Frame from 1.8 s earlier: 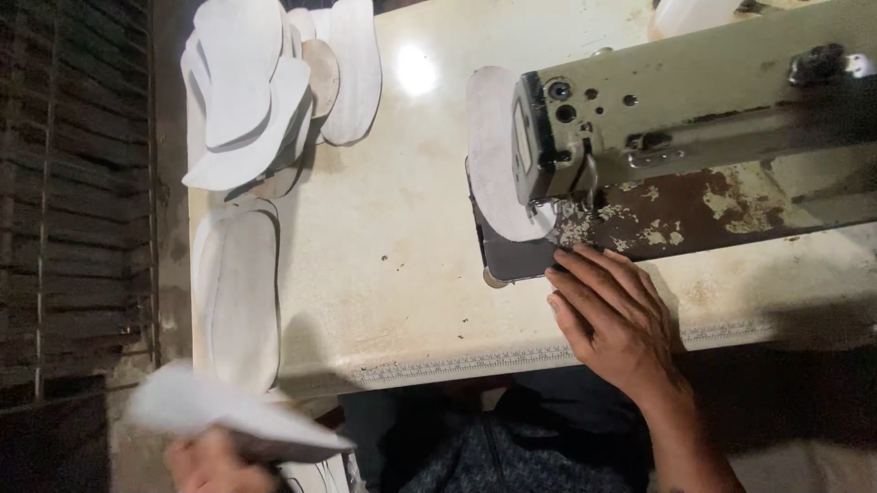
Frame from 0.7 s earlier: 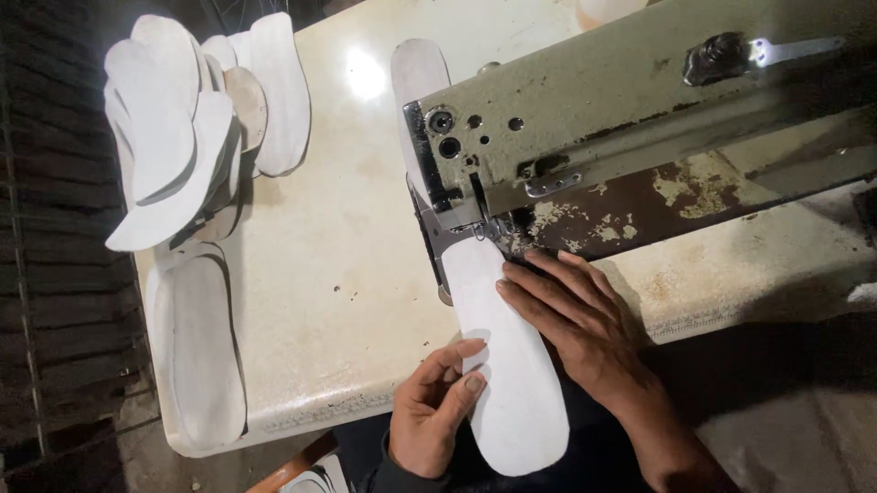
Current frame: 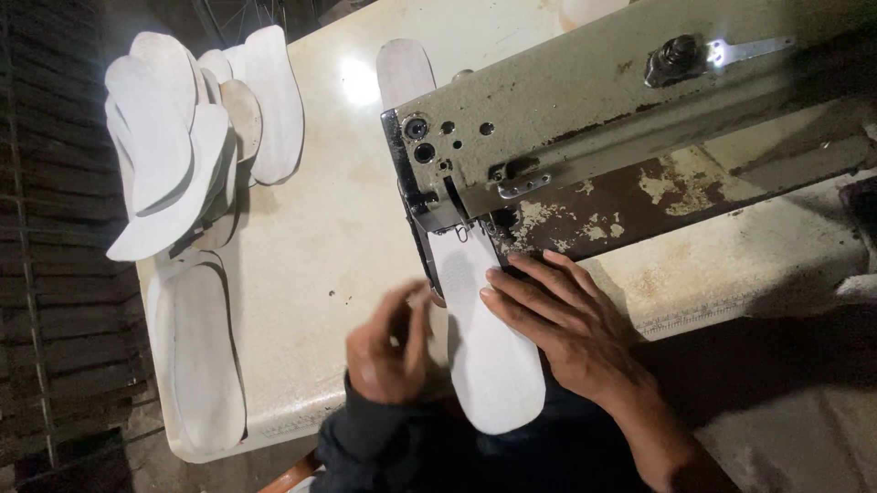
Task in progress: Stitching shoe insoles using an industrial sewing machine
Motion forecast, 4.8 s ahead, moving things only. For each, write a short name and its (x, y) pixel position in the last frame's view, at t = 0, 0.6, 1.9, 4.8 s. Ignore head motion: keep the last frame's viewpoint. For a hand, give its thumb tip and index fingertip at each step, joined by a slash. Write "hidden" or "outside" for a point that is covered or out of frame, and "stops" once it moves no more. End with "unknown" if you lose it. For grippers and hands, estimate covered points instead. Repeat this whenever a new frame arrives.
white insole: (406, 90) (367, 129) (329, 259) (218, 341)
white insole: (485, 329) (476, 306) (447, 267) (419, 186)
left hand: (425, 302)/(425, 285) (410, 217)/(391, 186) (336, 306)/(321, 295) unknown
right hand: (521, 315)/(486, 297) (523, 309)/(486, 292) (508, 319)/(481, 293) (496, 302)/(489, 277)

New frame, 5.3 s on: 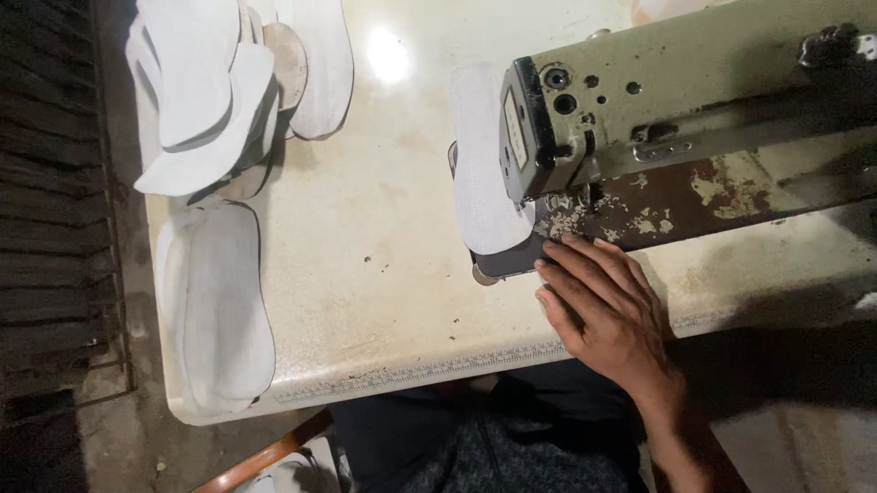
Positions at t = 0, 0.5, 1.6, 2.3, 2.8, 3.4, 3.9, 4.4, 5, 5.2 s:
white insole: (485, 162) (485, 162) (485, 162) (485, 162) (490, 44) (373, 245) (385, 274) (230, 293) (226, 299) (226, 299)
white insole: hidden hidden (551, 362) (534, 316) (535, 306) (531, 291) (520, 270) (518, 251) (513, 242) (513, 237)
right hand: (535, 290)/(533, 266) (544, 294)/(541, 269) (568, 293)/(543, 268) (568, 326)/(548, 279) (566, 315)/(546, 272) (545, 325)/(551, 266) (572, 312)/(546, 265) (578, 310)/(546, 268) (559, 308)/(541, 264) (553, 307)/(544, 261)

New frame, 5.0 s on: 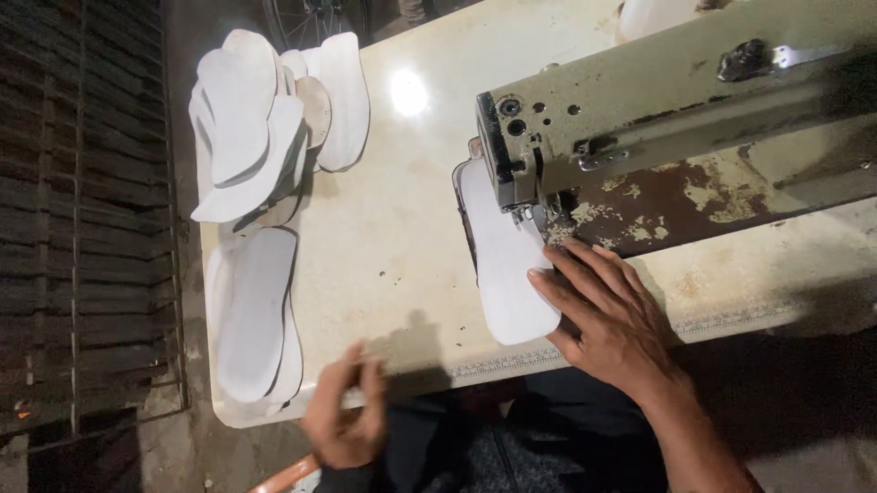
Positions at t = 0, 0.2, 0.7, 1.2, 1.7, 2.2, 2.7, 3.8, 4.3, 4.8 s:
white insole: (508, 255) (508, 250) (514, 247) (510, 240) (510, 234) (510, 230) (501, 226) (466, 190) (452, 207) (459, 232)
left hand: (374, 366)/(355, 347) (483, 351)/(465, 306) (506, 330)/(491, 281) (505, 317)/(486, 270) (503, 306)/(490, 225) (497, 296)/(482, 218) (492, 284)/(469, 212) (498, 262)/(465, 208) (490, 276)/(465, 218) (482, 289)/(452, 242)
right hand: (557, 317)/(533, 274) (551, 316)/(534, 271) (525, 326)/(538, 272) (535, 309)/(542, 278) stops

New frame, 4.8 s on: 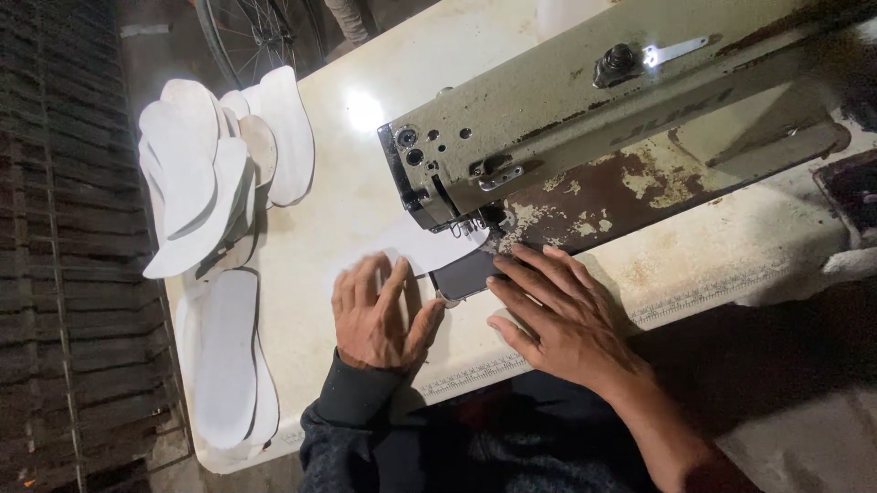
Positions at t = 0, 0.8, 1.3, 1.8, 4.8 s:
white insole: (408, 252) (447, 288) (462, 279) (455, 271) (407, 158)
left hand: (439, 305)/(404, 262) (486, 392)/(456, 352) (516, 404)/(498, 366) (413, 435)/(409, 418) outside

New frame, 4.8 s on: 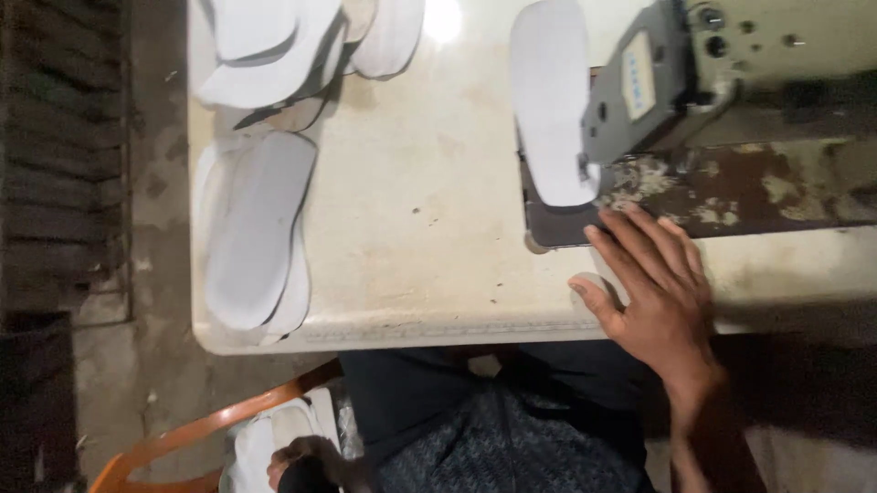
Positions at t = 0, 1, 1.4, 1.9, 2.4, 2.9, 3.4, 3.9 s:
beige insole: hidden hidden hidden (368, 395) (566, 326) (592, 306) (592, 265) (600, 256)
left hand: (315, 455)/(291, 459) (301, 437)/(285, 440) (305, 448)/(294, 454) (362, 395)/(359, 387) (565, 346)/(522, 268) (575, 319)/(572, 276) (583, 288)/(576, 250) (521, 177)/(517, 168)
right hand: (574, 277)/(588, 231) (601, 276)/(607, 233) (581, 276)/(594, 237) (572, 298)/(592, 244) (615, 303)/(581, 289) (631, 264)/(606, 237) (632, 269)/(607, 238) (626, 271)/(611, 234)

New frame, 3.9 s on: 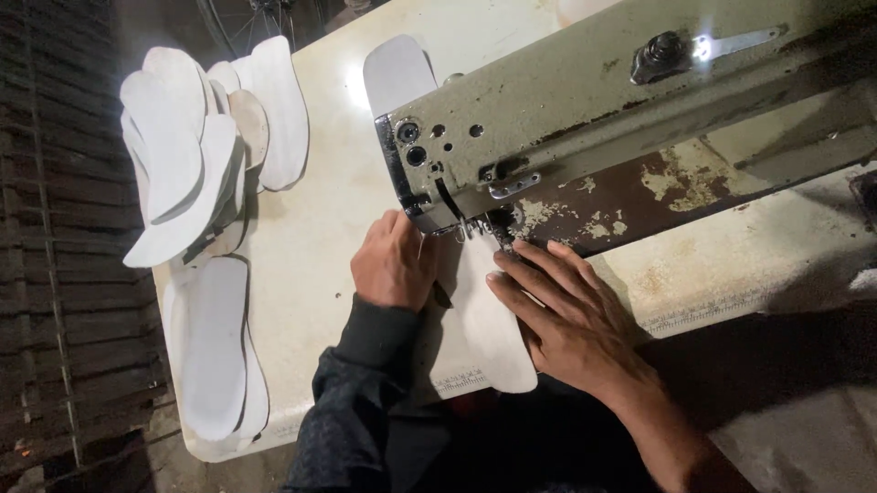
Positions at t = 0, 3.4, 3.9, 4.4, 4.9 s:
beige insole: (489, 301) (405, 215) (401, 177) stops
white insole: hidden hidden hidden (364, 380) (500, 364)
right hand: (522, 307)/(491, 280) (499, 301)/(487, 278) (493, 305)/(486, 279) (495, 314)/(490, 277) (515, 313)/(487, 294)

